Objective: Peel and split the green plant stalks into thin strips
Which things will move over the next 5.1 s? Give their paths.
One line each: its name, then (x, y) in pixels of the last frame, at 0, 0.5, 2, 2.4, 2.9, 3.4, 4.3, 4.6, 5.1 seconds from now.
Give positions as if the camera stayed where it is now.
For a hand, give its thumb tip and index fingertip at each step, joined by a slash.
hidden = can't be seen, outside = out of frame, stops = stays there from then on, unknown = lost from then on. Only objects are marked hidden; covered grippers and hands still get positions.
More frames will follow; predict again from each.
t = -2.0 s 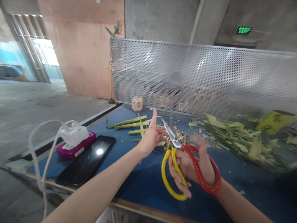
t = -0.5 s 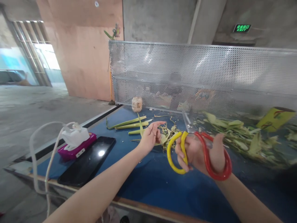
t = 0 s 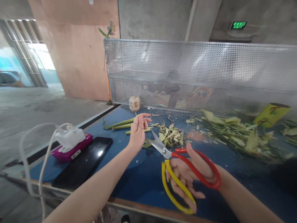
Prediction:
red and yellow handled scissors: (179, 165) (174, 155) (182, 152) (183, 146) (187, 142) (182, 148) stops
thin dark green strip: (138, 125) (143, 128) (148, 129) (145, 127) (140, 123) (148, 127) (158, 136) stops
left hand: (142, 115)/(150, 116) (147, 117)/(155, 119) (155, 120)/(153, 128) (151, 118)/(151, 126) (144, 117)/(145, 123) (151, 119)/(155, 116) (164, 131)/(161, 142) (164, 132)/(160, 142) (163, 134)/(159, 143)
right hand: (184, 141)/(170, 180) (180, 137)/(160, 158) (204, 138)/(170, 159) (209, 138)/(167, 147) (215, 133)/(174, 142) (206, 139)/(168, 149) (207, 138)/(175, 157) (213, 139)/(174, 157) (220, 146)/(173, 152)

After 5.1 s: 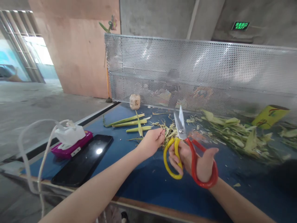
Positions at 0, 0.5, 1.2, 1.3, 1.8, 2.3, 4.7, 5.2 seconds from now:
red and yellow handled scissors: (187, 149) (195, 144) (200, 137) (204, 136) (209, 135) (210, 136) (231, 168) (231, 168)
thin dark green strip: (160, 134) (146, 123) (148, 124) (148, 123) hidden hidden hidden hidden
left hand: (165, 133)/(161, 141) (150, 115)/(151, 126) (154, 117)/(153, 127) (154, 118)/(152, 127) (130, 128)/(129, 132) (124, 132)/(132, 130) (146, 126)/(151, 108) (145, 125)/(147, 115)
right hand: (224, 146)/(176, 152) (223, 131)/(180, 144) (218, 128)/(188, 135) (219, 126)/(190, 132) (214, 126)/(191, 131) (213, 127)/(193, 131) unknown

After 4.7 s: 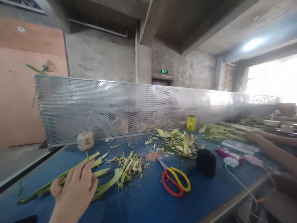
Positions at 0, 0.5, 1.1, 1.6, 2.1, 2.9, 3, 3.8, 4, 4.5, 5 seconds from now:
bunch of pale green leaves: (111, 180) (111, 180) (111, 180) (111, 180) (111, 180) (118, 180) (119, 176) (120, 171) (118, 170) (111, 182) (108, 186)
left hand: (93, 176)/(95, 153) (91, 175)/(94, 161) (90, 177)/(91, 169) (76, 185)/(85, 174) (85, 182)/(90, 173) (113, 187)/(116, 176) (111, 186)/(117, 176) (112, 183)/(117, 169) (112, 178)/(111, 162) (111, 174)/(106, 160) (110, 177)/(105, 162)

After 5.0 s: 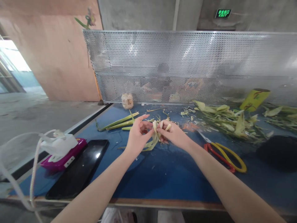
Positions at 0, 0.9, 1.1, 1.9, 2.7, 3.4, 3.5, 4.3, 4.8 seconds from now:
left hand: (155, 130)/(149, 117) (154, 127)/(147, 115) (156, 130)/(147, 114) (154, 130)/(148, 117) (151, 125)/(145, 115) (155, 129)/(151, 115) (155, 130)/(151, 115) (154, 133)/(148, 118) (155, 129)/(147, 116)

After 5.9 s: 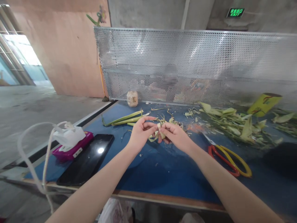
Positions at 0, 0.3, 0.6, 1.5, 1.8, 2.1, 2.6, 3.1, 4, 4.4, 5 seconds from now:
bunch of pale green leaves: (158, 132) (160, 131) (159, 134) (171, 129) (169, 125) (167, 126) (165, 125) (169, 120) (173, 120) (172, 120) (170, 126)
left hand: (159, 126)/(155, 120) (160, 124)/(158, 118) (159, 125)/(156, 117) (180, 99)/(177, 90) (173, 94)/(169, 87) (172, 95)/(170, 88) (163, 93)/(160, 86) (159, 147)/(160, 127) (138, 132)/(142, 118) (170, 129)/(163, 115) (165, 118)/(157, 114)
right hand: (159, 129)/(162, 136) (160, 126)/(162, 134) (160, 128)/(160, 137) (170, 130)/(166, 119) (166, 135)/(164, 131) (163, 139)/(160, 130) (161, 135)/(161, 131) (165, 130)/(163, 126) (169, 126)/(165, 122) (168, 127)/(165, 124) (166, 133)/(164, 131)

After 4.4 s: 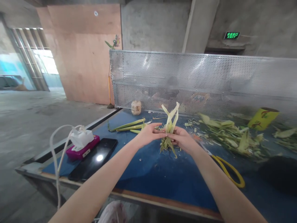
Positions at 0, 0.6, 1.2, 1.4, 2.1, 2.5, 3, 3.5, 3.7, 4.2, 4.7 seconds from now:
bunch of pale green leaves: (169, 128) (167, 134) (165, 140) (164, 139) (162, 135) (156, 130) (155, 128) (163, 130) (168, 127) (169, 131) (171, 130)
left hand: (167, 136)/(163, 124) (163, 127)/(157, 123) (167, 138)/(160, 121) (166, 136)/(160, 120) (165, 134)/(159, 121) (159, 128)/(151, 118) (158, 127)/(149, 116) (157, 132)/(150, 119) (155, 131)/(150, 121) (156, 144)/(156, 128) (153, 122)/(147, 105)
right hand: (165, 134)/(164, 132) (163, 139)/(161, 138) (160, 145)/(160, 146) (160, 145)/(158, 144) (159, 145)/(157, 142) (156, 138)/(156, 138) (150, 139)/(152, 138) (157, 137)/(160, 138) (159, 134)/(162, 136) (163, 135)/(164, 137) (164, 135)/(171, 139)

